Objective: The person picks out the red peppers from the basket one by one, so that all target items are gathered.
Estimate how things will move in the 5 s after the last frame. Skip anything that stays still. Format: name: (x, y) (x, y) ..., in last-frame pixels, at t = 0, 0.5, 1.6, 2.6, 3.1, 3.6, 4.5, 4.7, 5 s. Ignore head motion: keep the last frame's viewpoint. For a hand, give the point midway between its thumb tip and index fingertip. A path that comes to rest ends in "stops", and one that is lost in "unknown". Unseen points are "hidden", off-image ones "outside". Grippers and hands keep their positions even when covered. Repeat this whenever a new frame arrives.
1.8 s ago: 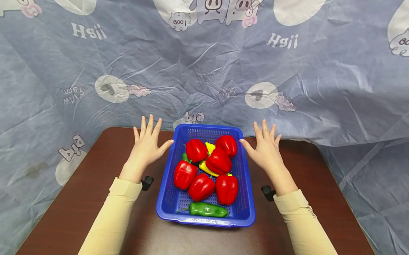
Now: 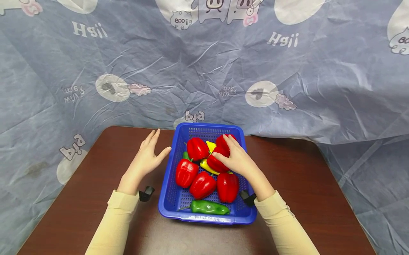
red bell pepper: (217, 161) (217, 161) (218, 159) (218, 159) (228, 146) (254, 142) (265, 158) stops
left hand: (168, 139) (172, 144) (176, 152) stops
right hand: (224, 145) (224, 149) (224, 155) (224, 154) (238, 141) (265, 137) (277, 155) (275, 156) (274, 157)

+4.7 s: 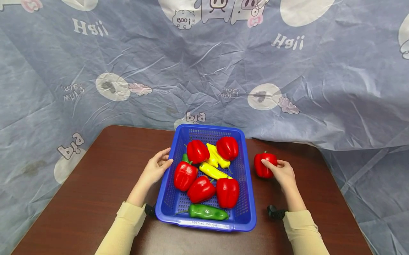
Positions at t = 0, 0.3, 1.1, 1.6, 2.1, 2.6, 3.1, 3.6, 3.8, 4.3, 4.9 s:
right hand: (277, 161) (276, 162) (269, 162) (269, 163) (277, 158) (283, 137) (267, 130) (249, 128) (241, 130) (232, 134) (230, 138)

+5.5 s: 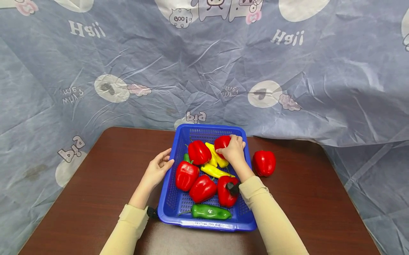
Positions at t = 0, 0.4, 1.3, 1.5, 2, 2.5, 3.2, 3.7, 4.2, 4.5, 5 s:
red bell pepper: (224, 146) (224, 146) (229, 141) (235, 139) (254, 137) (280, 140) (295, 155) (290, 164) (287, 166) stops
right hand: (229, 142) (230, 143) (240, 138) (247, 136) (266, 135) (291, 139) (307, 156) (300, 165) (295, 166) stops

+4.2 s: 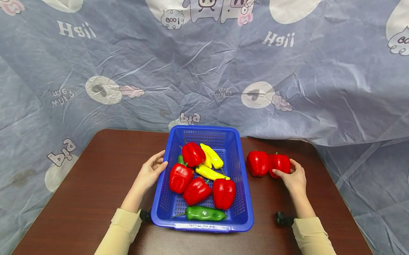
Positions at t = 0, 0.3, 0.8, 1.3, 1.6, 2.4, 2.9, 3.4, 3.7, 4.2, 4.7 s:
right hand: (288, 166) (288, 167) (287, 167) (290, 164) (291, 157) (270, 138) (249, 131) (232, 131) (223, 133) (208, 140) (203, 146)

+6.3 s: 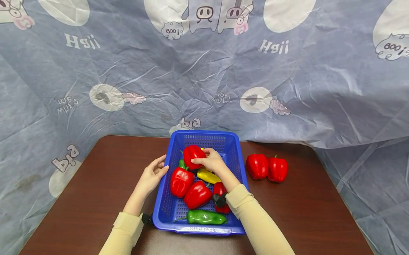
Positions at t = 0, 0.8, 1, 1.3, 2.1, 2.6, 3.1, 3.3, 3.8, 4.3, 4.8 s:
red bell pepper: (194, 157) (205, 142) (212, 141) (226, 140) (263, 159) (268, 175) (265, 186) (264, 189) stops
right hand: (203, 155) (215, 142) (223, 141) (237, 140) (276, 160) (282, 177) (277, 188) (276, 190) (275, 191) (274, 189) (268, 188)

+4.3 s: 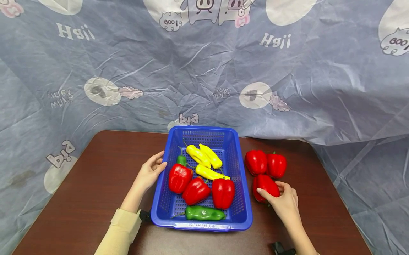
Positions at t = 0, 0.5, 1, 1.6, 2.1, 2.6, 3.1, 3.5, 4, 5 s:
right hand: (273, 186) (267, 185) (268, 184) (276, 173) (268, 158) (246, 143) (219, 139) (202, 142) (189, 153) (186, 169)

